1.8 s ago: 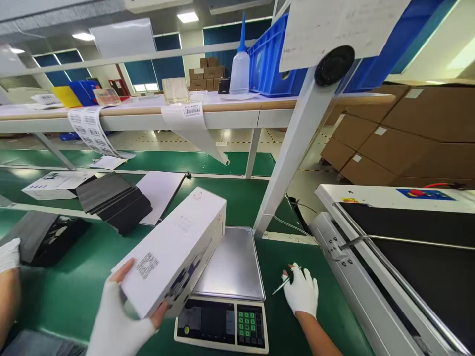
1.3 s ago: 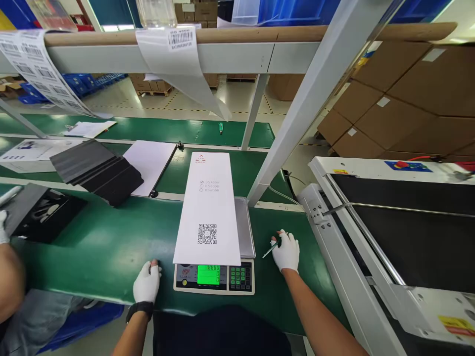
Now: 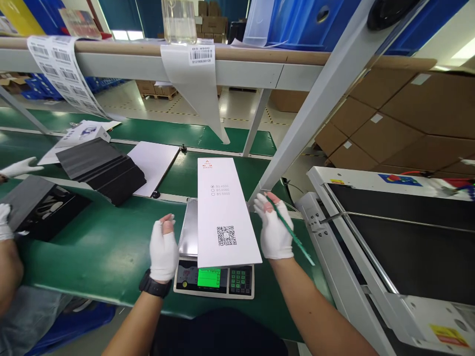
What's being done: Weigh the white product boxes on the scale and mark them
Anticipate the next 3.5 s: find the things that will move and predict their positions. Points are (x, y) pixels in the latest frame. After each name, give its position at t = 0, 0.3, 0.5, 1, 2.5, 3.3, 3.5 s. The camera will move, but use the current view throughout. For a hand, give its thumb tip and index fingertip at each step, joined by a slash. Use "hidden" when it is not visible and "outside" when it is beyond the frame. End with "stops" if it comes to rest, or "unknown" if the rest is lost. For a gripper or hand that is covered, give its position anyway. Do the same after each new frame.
white product box: (224, 212) (224, 212) (224, 212) (224, 212) hidden hidden (218, 191)
green pen: (288, 229) (290, 239) (280, 262) (270, 266) (250, 141) (265, 137) (281, 130)
right hand: (264, 199)/(265, 193) (275, 225)/(274, 222) (272, 243)/(271, 241) (269, 251)/(266, 243) (228, 150)/(227, 162) (234, 144)/(233, 155) (245, 115)/(239, 127)

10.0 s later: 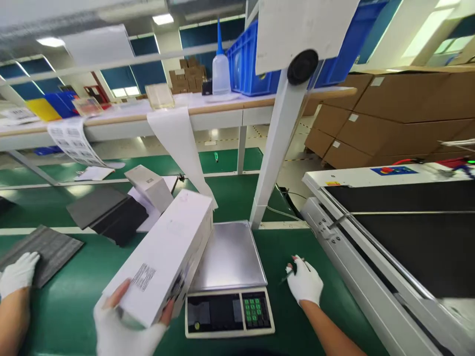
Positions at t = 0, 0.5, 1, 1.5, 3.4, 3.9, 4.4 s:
white product box: (167, 259) (214, 231) (214, 231) (214, 231) hidden (203, 224) (203, 224)
green pen: (291, 272) (288, 278) (293, 279) (281, 266) (226, 168) (248, 160) (191, 135)
white barcode label backing strip: (180, 146) (180, 146) (180, 146) (180, 146) (180, 146) (180, 146) (176, 130)
left hand: (166, 297)/(129, 278) (165, 296)/(167, 303) (166, 303)/(168, 311) (162, 286)/(163, 289) unknown
right hand: (293, 260)/(292, 255) (291, 265)/(290, 259) (290, 266)/(287, 262) (270, 243)/(268, 240) (208, 179)/(212, 189) (213, 155)/(213, 164) (173, 117)/(170, 104)

